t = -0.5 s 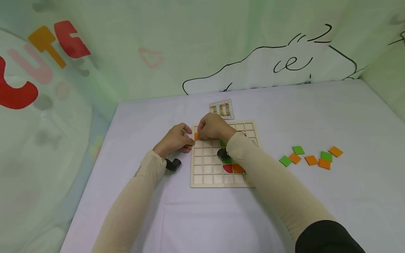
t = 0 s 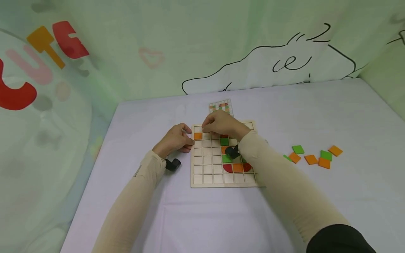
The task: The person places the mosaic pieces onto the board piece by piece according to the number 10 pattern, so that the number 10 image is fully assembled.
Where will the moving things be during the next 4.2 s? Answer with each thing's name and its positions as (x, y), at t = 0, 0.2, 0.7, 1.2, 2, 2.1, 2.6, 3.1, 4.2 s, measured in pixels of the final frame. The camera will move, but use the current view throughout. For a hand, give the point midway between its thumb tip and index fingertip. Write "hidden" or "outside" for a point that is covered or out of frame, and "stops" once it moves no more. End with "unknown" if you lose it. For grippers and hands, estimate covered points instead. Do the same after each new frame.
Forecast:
green square tile: (298, 150) (298, 150) (298, 150) (296, 148) (279, 138) (267, 135) (225, 129) (208, 133) (205, 136)
right hand: (214, 129) (240, 125) (297, 139) (306, 150) (288, 135) (277, 131) (236, 125) (218, 129) (217, 131)

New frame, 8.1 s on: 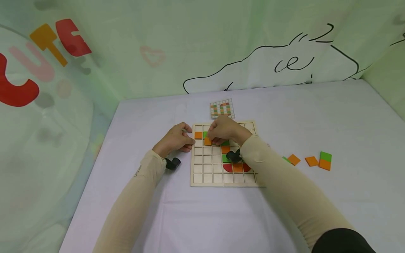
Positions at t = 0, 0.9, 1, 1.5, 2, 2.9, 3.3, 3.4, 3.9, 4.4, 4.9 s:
green square tile: (326, 157) (326, 157) (326, 157) (326, 157) (326, 157) (321, 154) (319, 153) (318, 152) (318, 152) (307, 149) (257, 143)
right hand: (218, 137) (216, 141) (214, 143) (215, 142) (228, 136) (330, 153) (328, 155) (328, 154) (327, 152) (317, 144) (268, 138)

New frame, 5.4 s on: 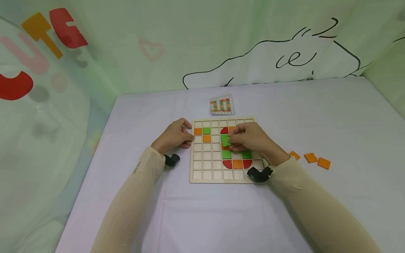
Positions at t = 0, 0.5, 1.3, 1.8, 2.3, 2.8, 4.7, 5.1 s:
green square tile: (226, 141) (211, 144) (206, 146) stops
orange square tile: (324, 163) (324, 163) (324, 163) (324, 163) (324, 163) (324, 163) (300, 155) (256, 151)
right hand: (237, 138) (222, 141) (217, 143) (217, 145) (216, 148) (222, 144) (309, 155) (268, 147)

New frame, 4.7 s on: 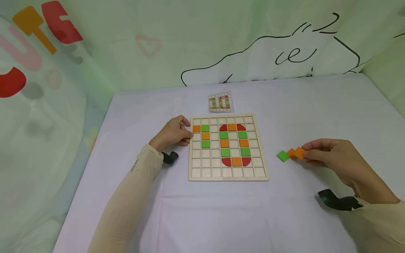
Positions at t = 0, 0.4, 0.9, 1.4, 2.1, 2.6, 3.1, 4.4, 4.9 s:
orange square tile: (300, 153) (256, 149) (224, 147) (208, 151) stops
green square tile: (283, 156) (283, 156) (283, 156) (283, 156) (283, 156) (283, 156) (283, 156) (278, 154) (272, 157)
right hand: (308, 152) (267, 145) (235, 144) (219, 148) (217, 150) (218, 150) (224, 146) (287, 157) (282, 154)

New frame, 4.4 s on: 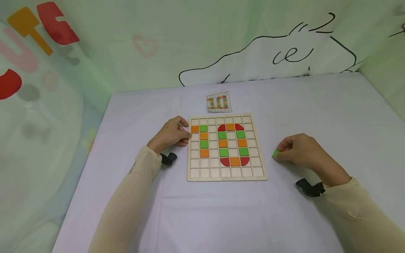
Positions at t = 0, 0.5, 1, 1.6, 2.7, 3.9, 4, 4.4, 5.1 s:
green square tile: (276, 154) (270, 156) (260, 151) (224, 154) (207, 161) stops
right hand: (285, 156) (280, 153) (270, 148) (235, 152) (218, 156) (217, 158) (217, 157) (244, 148) (317, 151)

